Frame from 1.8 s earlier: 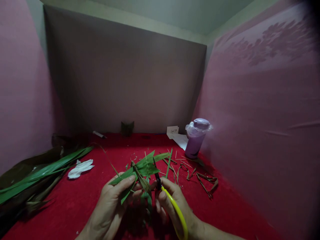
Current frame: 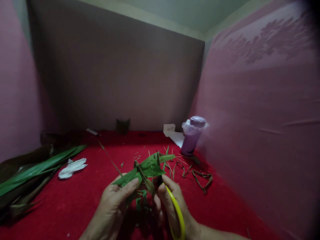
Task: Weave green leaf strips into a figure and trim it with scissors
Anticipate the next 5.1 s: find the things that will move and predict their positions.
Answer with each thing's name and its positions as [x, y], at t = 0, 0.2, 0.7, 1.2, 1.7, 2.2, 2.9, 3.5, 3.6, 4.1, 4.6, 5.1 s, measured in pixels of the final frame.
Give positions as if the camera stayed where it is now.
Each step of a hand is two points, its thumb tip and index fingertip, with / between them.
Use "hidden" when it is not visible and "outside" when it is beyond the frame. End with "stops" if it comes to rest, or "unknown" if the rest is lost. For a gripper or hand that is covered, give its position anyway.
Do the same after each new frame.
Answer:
woven green leaf figure: [142, 174] [145, 173] [139, 192] [134, 211] [135, 207] [135, 204] stops
yellow-handled scissors: [167, 189] [168, 186] [166, 199] [163, 208] [160, 205] [159, 205] [159, 204] stops
left hand: [142, 179]/[143, 174] [129, 172]/[132, 168] [129, 179]/[126, 153] [132, 187]/[132, 179] [139, 183]/[132, 192] [137, 180]/[135, 188] [138, 181]/[139, 188] stops
right hand: [160, 185]/[153, 192] [162, 183]/[153, 185] [167, 201]/[147, 197] [164, 210]/[143, 213] [160, 211]/[140, 206] [160, 212]/[138, 202] [158, 211]/[139, 204] [156, 212]/[136, 197] [156, 211]/[136, 197] [159, 213]/[139, 198] [158, 212]/[138, 202] [154, 212]/[137, 201]

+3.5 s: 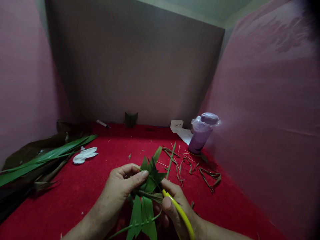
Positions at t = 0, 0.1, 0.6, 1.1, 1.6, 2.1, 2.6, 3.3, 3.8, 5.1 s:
woven green leaf figure: [145, 192] [145, 192] [144, 191] [144, 191] [143, 191] [143, 192] [145, 191] [146, 203] [153, 184] [151, 168]
yellow-handled scissors: [167, 195] [167, 195] [167, 195] [166, 195] [166, 195] [166, 195] [167, 193] [175, 181] [182, 176] [188, 165]
left hand: [149, 171]/[148, 178] [149, 172]/[148, 179] [147, 170]/[147, 177] [147, 172]/[148, 178] [147, 171]/[147, 178] [147, 171]/[146, 178] [147, 170]/[145, 177] [150, 181]/[143, 189] [139, 159]/[135, 151] [142, 167]/[137, 170]
right hand: [166, 202]/[144, 187] [167, 201]/[145, 187] [168, 204]/[147, 188] [167, 203]/[146, 191] [164, 202]/[145, 190] [161, 204]/[146, 191] [164, 200]/[152, 194] [159, 188]/[160, 173] [162, 177]/[167, 167] [176, 154]/[170, 158]

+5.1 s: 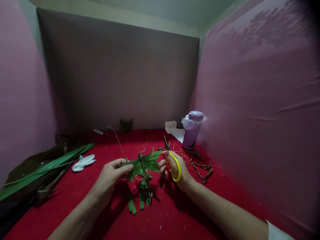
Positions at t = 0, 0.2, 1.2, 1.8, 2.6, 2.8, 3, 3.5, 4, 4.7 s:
woven green leaf figure: [143, 165] [140, 163] [148, 165] [149, 165] [147, 167] [139, 164] [136, 161] [132, 159] [132, 160] [135, 165]
yellow-handled scissors: [170, 157] [165, 162] [165, 175] [165, 175] [165, 175] [165, 175] [165, 175] [159, 174] [167, 159] [171, 161]
left hand: [135, 165]/[131, 168] [132, 164]/[129, 164] [139, 167]/[139, 166] [141, 167]/[140, 170] [140, 166]/[144, 165] [134, 164]/[135, 164] [129, 162]/[130, 161] [127, 161]/[127, 160] [125, 158]/[123, 159] [128, 160]/[128, 161]
right hand: [165, 151]/[162, 156] [158, 159]/[162, 157] [155, 163]/[156, 165] [157, 162]/[158, 167] [155, 164]/[154, 169] [166, 153]/[162, 161] [169, 172]/[168, 171] [167, 173]/[167, 170] [168, 168]/[163, 155] [170, 174]/[165, 165]

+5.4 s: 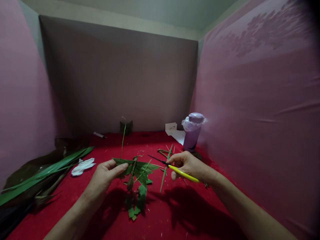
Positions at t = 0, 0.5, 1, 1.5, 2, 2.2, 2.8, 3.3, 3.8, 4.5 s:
woven green leaf figure: [135, 169] [137, 181] [140, 190] [139, 190] [139, 190] [138, 188] [138, 181] [140, 181] [149, 165] [149, 163]
yellow-handled scissors: [172, 167] [171, 171] [159, 176] [157, 177] [159, 175] [166, 158] [155, 169] [157, 172] [167, 161] [165, 164]
left hand: [128, 165]/[129, 165] [133, 172]/[136, 173] [137, 180]/[140, 182] [137, 182]/[140, 184] [137, 181]/[142, 182] [135, 177]/[138, 181] [136, 172]/[138, 174] [139, 177]/[142, 174] [128, 160]/[132, 159] [129, 169]/[132, 159]
right hand: [168, 176]/[166, 171] [166, 185]/[168, 171] [155, 190]/[164, 182] [152, 192]/[164, 185] [154, 180]/[160, 179] [158, 162]/[161, 157] [145, 179]/[149, 163] [149, 180]/[151, 165] [159, 165]/[162, 156] [157, 167]/[158, 163]

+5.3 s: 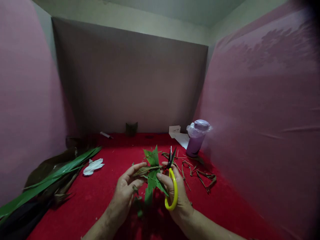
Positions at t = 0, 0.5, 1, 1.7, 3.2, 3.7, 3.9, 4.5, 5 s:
woven green leaf figure: [153, 170] [147, 169] [146, 172] [146, 175] [142, 176] stops
yellow-handled scissors: [170, 173] [163, 174] [162, 176] [166, 173] [164, 177] stops
left hand: [146, 177]/[146, 164] [144, 172]/[143, 165] [128, 162]/[131, 161] [146, 177]/[146, 175] [146, 181]/[147, 175] [146, 178]/[148, 175] [146, 175]/[148, 175] [147, 179]/[148, 176] [147, 180]/[148, 177]
right hand: [159, 174]/[166, 165] [151, 172]/[159, 165] [150, 175]/[157, 166] [156, 169]/[160, 165] [153, 177]/[158, 169] stops

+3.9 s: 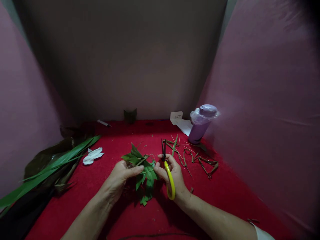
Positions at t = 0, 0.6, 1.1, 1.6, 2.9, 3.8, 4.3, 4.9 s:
woven green leaf figure: [142, 165] [141, 166] [141, 167] [141, 167] [140, 167] [142, 162] [144, 169] [151, 177]
yellow-handled scissors: [166, 166] [164, 168] [165, 168] [166, 167] [164, 169] [165, 167] [171, 155] [167, 157]
left hand: [145, 167]/[148, 165] [147, 170]/[149, 167] [147, 172]/[149, 167] [147, 172]/[148, 166] [147, 172]/[146, 169] [146, 168]/[143, 160] [143, 163]/[145, 165] [149, 169]/[149, 171]
right hand: [154, 167]/[159, 158] [153, 169]/[158, 161] [154, 168]/[158, 160] [153, 168]/[158, 159] [152, 171]/[157, 161] [153, 169]/[159, 159] [160, 153]/[165, 148] [156, 158]/[161, 149]

